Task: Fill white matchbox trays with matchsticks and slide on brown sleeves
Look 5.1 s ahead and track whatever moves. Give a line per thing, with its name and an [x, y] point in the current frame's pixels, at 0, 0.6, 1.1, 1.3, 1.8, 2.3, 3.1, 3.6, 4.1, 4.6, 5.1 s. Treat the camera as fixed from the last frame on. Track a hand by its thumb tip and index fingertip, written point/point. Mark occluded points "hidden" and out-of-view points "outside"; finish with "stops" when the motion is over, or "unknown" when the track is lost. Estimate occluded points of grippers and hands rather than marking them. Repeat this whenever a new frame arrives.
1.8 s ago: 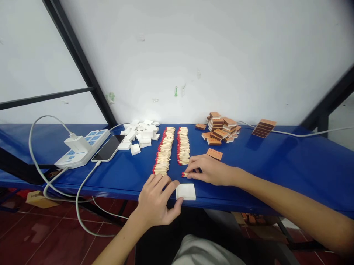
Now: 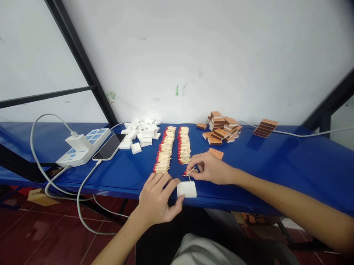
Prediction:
bunch of red-tipped matchsticks: [191, 172] [186, 186] [187, 193] [187, 193] [187, 193] [186, 189] stops
few red-tipped matchsticks: [189, 177] [189, 177] [189, 177] [189, 177] [190, 170] [192, 172] [186, 186] hidden hidden hidden hidden
right hand: [189, 175]/[187, 176] [184, 192]/[182, 191] [186, 173]/[196, 170] [187, 179]/[192, 173] [193, 170]/[195, 173] [191, 172]/[193, 176] [191, 187]/[191, 191] [193, 191]/[187, 190] [193, 194]/[189, 194] [193, 194]/[186, 194] [194, 194]/[186, 195]

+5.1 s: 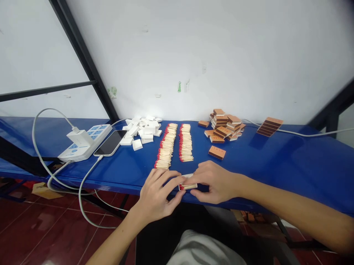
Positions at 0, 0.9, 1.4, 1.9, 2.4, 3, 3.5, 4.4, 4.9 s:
right hand: [195, 191]/[186, 192] [193, 164]/[187, 162] [193, 166]/[186, 164] [194, 167]/[187, 168] [194, 167]/[186, 166] [193, 165]/[186, 162] [192, 164]/[188, 165] stops

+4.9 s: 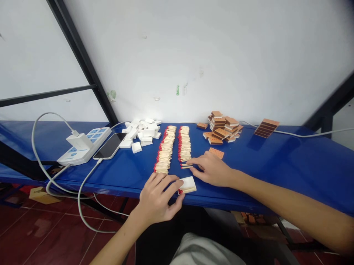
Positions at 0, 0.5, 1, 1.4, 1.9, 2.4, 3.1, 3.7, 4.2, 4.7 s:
right hand: [191, 168]/[186, 167] [191, 168]/[186, 170] [192, 166]/[184, 161] [191, 167]/[185, 165] [191, 168]/[185, 167] [192, 168]/[185, 166] [192, 167]/[185, 163] stops

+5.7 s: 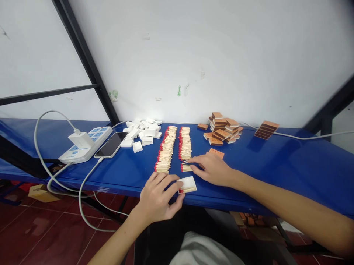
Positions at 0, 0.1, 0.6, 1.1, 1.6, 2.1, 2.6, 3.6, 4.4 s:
right hand: [192, 166]/[186, 163] [192, 166]/[187, 164] [192, 166]/[186, 163] [192, 166]/[187, 164] [187, 171]/[185, 163] [188, 170]/[186, 169] [186, 170]/[186, 170] [188, 172]/[187, 173] [189, 173]/[185, 173]

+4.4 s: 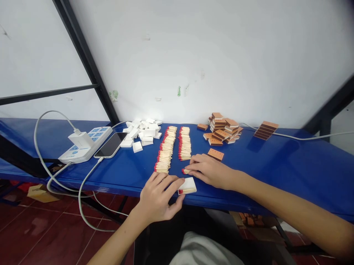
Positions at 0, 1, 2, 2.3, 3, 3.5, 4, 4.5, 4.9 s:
bunch of red-tipped matchsticks: [187, 172] [190, 171] [190, 170] [191, 171] [192, 168] [187, 184] [187, 184] [186, 187] [186, 187]
right hand: [189, 173]/[185, 173] [190, 171]/[188, 173] [190, 172]/[187, 174] [191, 172]/[187, 174] [191, 171]/[188, 173] [188, 186]/[183, 189] [186, 186]/[184, 188] [187, 186]/[185, 188] [190, 184]/[186, 189]

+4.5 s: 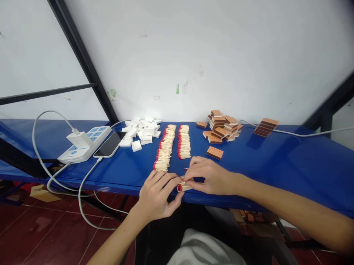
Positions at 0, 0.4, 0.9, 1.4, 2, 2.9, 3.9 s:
single red-tipped matchstick: [187, 169] [187, 169] [187, 169] [187, 169] [187, 169] [185, 178] hidden
right hand: [186, 184]/[184, 187] [189, 182]/[185, 187] [190, 183]/[189, 189] [189, 182]/[188, 187] [193, 169]/[191, 167] [193, 177]/[194, 179] [190, 185]/[188, 183]

